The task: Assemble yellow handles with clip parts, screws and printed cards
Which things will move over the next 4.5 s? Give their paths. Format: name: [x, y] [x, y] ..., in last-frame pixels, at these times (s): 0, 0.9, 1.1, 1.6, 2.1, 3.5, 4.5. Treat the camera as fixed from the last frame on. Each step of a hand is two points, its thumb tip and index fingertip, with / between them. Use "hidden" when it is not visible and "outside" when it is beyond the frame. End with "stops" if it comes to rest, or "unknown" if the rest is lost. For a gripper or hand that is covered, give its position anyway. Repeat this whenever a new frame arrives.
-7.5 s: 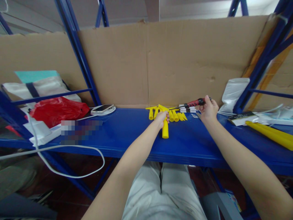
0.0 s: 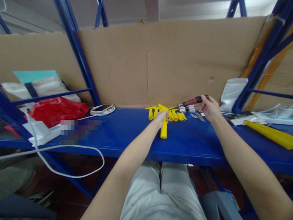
red and black screwdriver: [190, 103] [193, 106] [188, 109] [177, 122] stops
right hand: [201, 94]/[203, 98] [200, 95]/[206, 101] [194, 98]/[199, 102] [181, 122]/[185, 122] [195, 110]/[193, 112] [197, 119]/[193, 116] [192, 114]/[191, 115]

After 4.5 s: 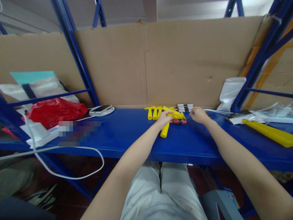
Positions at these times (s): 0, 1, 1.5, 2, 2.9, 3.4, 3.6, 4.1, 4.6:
yellow T-shaped plastic handle: [167, 124] [167, 124] [168, 124] [172, 113] [168, 122] [168, 122] [168, 122] [170, 123] [170, 123]
left hand: [171, 119]/[174, 112] [174, 118]/[174, 109] [174, 117]/[174, 108] [171, 122]/[177, 113] [173, 115]/[169, 108] [174, 115]/[170, 108] [174, 115]/[171, 108] [177, 118]/[175, 110] [178, 119]/[176, 110]
right hand: [191, 113]/[190, 115] [179, 114]/[177, 114] [181, 111]/[180, 112] [180, 111]/[179, 114] [196, 118]/[193, 117] [193, 118]/[192, 116] [194, 118]/[191, 117] [186, 111]/[185, 111] [178, 110]/[181, 109]

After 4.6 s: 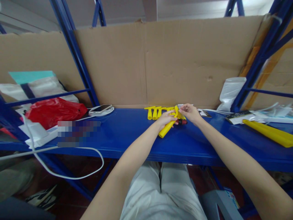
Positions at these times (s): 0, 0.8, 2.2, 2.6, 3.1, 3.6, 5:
yellow T-shaped plastic handle: [170, 123] [169, 124] [165, 122] [165, 121] [165, 122] [166, 122] [164, 122]
red and black screwdriver: [177, 122] [177, 122] [176, 121] [183, 111] [193, 102] [193, 101] [188, 101]
left hand: [177, 119]/[176, 110] [177, 120]/[177, 110] [169, 115]/[165, 108] [168, 114]/[164, 108] [169, 115]/[167, 109] [170, 115]/[169, 109] [168, 115]/[165, 108]
right hand: [178, 110]/[181, 109] [178, 111]/[179, 108] [181, 124]/[184, 123] [188, 101]/[192, 105] [207, 91]/[205, 95] [208, 91]/[207, 97] [200, 93]/[201, 93]

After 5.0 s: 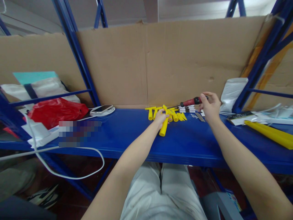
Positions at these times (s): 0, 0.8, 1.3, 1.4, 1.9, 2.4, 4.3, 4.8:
right hand: [201, 94]/[202, 94] [204, 92]/[203, 98] [202, 92]/[203, 98] [202, 93]/[204, 99] [202, 93]/[199, 97] [202, 93]/[203, 100] unknown

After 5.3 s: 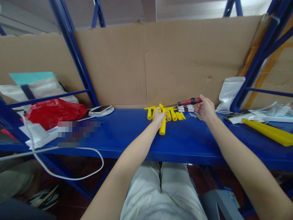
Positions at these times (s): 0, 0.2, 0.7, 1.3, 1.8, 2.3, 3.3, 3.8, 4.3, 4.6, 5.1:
red and black screwdriver: [186, 103] [185, 102] [185, 100] [185, 101] [187, 101] [187, 101] [190, 101] [185, 109] [178, 114] [176, 116] [172, 121]
right hand: [200, 93]/[201, 100] [200, 91]/[198, 98] [200, 92]/[201, 99] [198, 93]/[197, 96] [199, 93]/[201, 99] [196, 94]/[200, 99] [201, 92]/[207, 100] [191, 98]/[197, 103] [181, 106]/[187, 111] [179, 110]/[185, 114] [176, 124]/[181, 121]

